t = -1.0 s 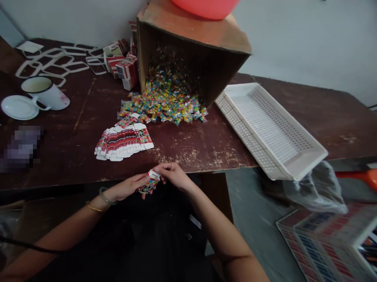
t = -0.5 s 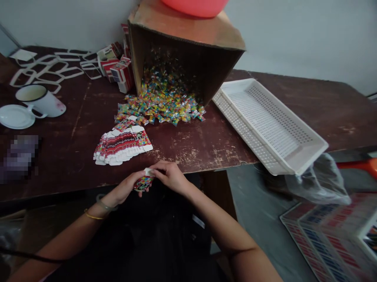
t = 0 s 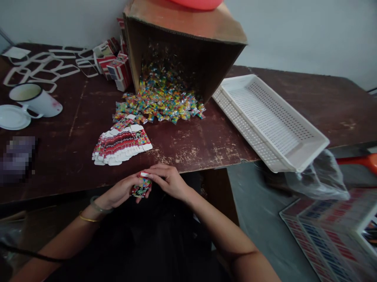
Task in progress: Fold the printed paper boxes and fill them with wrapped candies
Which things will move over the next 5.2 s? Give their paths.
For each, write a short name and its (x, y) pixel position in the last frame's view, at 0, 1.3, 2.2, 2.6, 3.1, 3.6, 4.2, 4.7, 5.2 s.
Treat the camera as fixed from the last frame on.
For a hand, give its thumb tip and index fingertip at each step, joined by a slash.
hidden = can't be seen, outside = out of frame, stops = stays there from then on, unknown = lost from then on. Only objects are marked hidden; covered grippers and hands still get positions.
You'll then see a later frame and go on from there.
colorful printed paper box 2: (142, 139) (145, 139) (140, 177) (143, 177) (151, 187) (157, 207) (146, 218) (137, 214) (126, 187)
left hand: (145, 180)/(152, 182) (131, 150)/(133, 141) (151, 173)/(150, 174) (153, 178)/(151, 176) (158, 180)/(153, 173) (152, 205)/(154, 195) (145, 211)/(154, 199) (143, 219)/(151, 197) (129, 182)/(134, 177)
right hand: (150, 176)/(142, 172) (147, 141)/(143, 137) (146, 167)/(145, 160) (147, 173)/(147, 169) (159, 179)/(156, 179) (162, 198)/(159, 198) (145, 213)/(141, 210) (155, 193)/(148, 187) (184, 140)/(188, 129)

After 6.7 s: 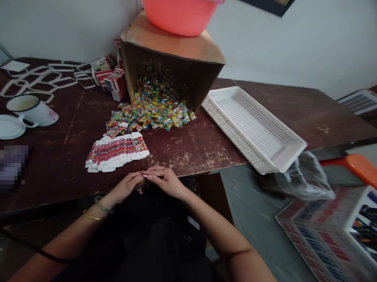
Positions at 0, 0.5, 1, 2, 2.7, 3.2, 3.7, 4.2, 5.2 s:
colorful printed paper box 2: (141, 182) (145, 188) (156, 190) hidden hidden hidden hidden hidden hidden
colorful printed paper box 3: (140, 145) (140, 145) (140, 145) (137, 145) (134, 173) (142, 186) (152, 203) (138, 217) (143, 188)
left hand: (145, 176)/(152, 177) (149, 184)/(156, 183) (160, 187)/(165, 189) (136, 168)/(139, 168) (141, 173)/(142, 170) (151, 184)/(145, 188) (148, 206)/(153, 194) (140, 210)/(149, 197) unknown
right hand: (148, 177)/(142, 174) (153, 182)/(147, 174) (163, 181)/(157, 177) (140, 147)/(139, 145) (138, 171)/(135, 165) (147, 178)/(145, 180) (157, 198)/(154, 196) (142, 209)/(137, 210) (184, 120)/(186, 113)

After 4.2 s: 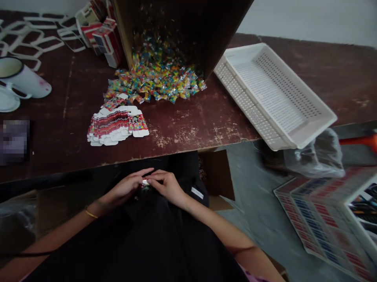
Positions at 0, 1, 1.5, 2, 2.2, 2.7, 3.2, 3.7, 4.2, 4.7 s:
colorful printed paper box 3: (144, 186) (148, 159) (150, 145) (152, 137) (147, 137) (148, 151) (148, 156) (153, 158) (157, 161) hidden
wrapped candy 2: hidden hidden (171, 96) (171, 96) (171, 96) (175, 144) hidden hidden hidden hidden
handful of wrapped candies: hidden hidden hidden (177, 84) (180, 106) stops
right hand: (148, 179)/(143, 180) (192, 89)/(195, 80) (182, 104)/(187, 95) (171, 83)/(174, 71) (170, 102)/(169, 93) (173, 153)/(167, 147) (159, 150)/(152, 147) (154, 152)/(150, 147) (160, 156)/(154, 150) (190, 147)/(186, 143)

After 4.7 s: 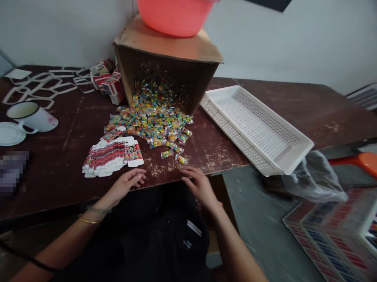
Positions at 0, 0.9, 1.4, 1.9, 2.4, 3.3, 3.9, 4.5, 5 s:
colorful printed paper box 4: (134, 154) (137, 196) (149, 194) (146, 215) (138, 217) (133, 222) (119, 224) (139, 189) (145, 199)
wrapped candy 3: (181, 160) (181, 160) (181, 160) (181, 160) (181, 160) (181, 160) (180, 160) (154, 181) hidden
left hand: (144, 175)/(147, 173) (147, 190)/(147, 184) (152, 190)/(150, 182) (142, 217)/(142, 215) (137, 216)/(144, 210) (136, 215)/(145, 208) (122, 222)/(125, 218) (147, 199)/(147, 190) (155, 199)/(152, 196)
right hand: (182, 177)/(178, 173) (138, 185)/(137, 181) (151, 186)/(151, 181) (146, 214)/(145, 209) (141, 206)/(138, 206) (142, 216)/(135, 213) (177, 170)/(178, 160) (152, 182)/(151, 181) (153, 192)/(150, 195)

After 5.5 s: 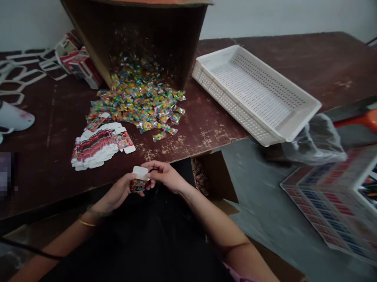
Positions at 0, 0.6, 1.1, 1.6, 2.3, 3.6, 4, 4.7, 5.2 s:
colorful printed paper box 5: (124, 140) (124, 140) (124, 140) (124, 140) (124, 160) (139, 206) (139, 207) (129, 206) (120, 169)
wrapped candy 4: (159, 136) (159, 136) (159, 136) (159, 136) (159, 136) (159, 136) (159, 136) (159, 136) (147, 163)
left hand: (138, 174)/(147, 175) (138, 169)/(148, 168) (146, 176)/(152, 173) (119, 160)/(122, 158) (128, 166)/(132, 164) (136, 199)/(139, 191) (134, 207)/(144, 191) (132, 210)/(140, 196) (124, 172)/(125, 167)
right hand: (147, 176)/(142, 167) (140, 169)/(134, 169) (142, 174)/(138, 167) (139, 160)/(136, 146) (125, 162)/(125, 153) (137, 201)/(137, 203) (137, 202)/(133, 203) (147, 169)/(141, 162) (147, 171)/(143, 170)

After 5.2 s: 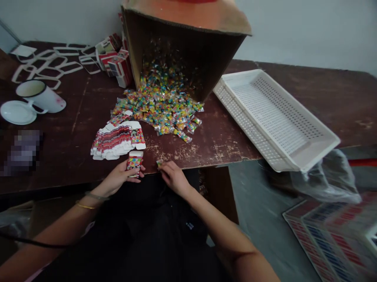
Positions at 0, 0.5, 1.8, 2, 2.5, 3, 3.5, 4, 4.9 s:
colorful printed paper box 5: (134, 164) (144, 167) (174, 172) (214, 189) hidden hidden hidden hidden hidden
colorful printed paper box 6: (137, 136) (137, 136) (137, 136) (137, 136) (129, 158) (142, 178) (152, 185) (142, 208) (133, 181)
wrapped candy 4: (160, 164) (149, 159) hidden hidden hidden hidden hidden hidden hidden
wrapped candy 5: (186, 138) (186, 138) (186, 138) (186, 138) (186, 138) (186, 138) (186, 138) (186, 138) (172, 155)
left hand: (140, 168)/(140, 163) (150, 171)/(150, 169) (163, 173)/(168, 166) (145, 155)/(148, 154) (129, 156)/(136, 156) (149, 181)/(150, 181) (151, 185)/(151, 173) (143, 197)/(149, 187) (132, 184)/(135, 180)
right hand: (161, 171)/(157, 169) (149, 160)/(146, 160) (189, 167)/(184, 162) (202, 169)/(198, 166) (140, 165)/(135, 162) (143, 176)/(145, 174) (162, 176)/(158, 174) (144, 197)/(138, 199) (172, 169)/(171, 158)

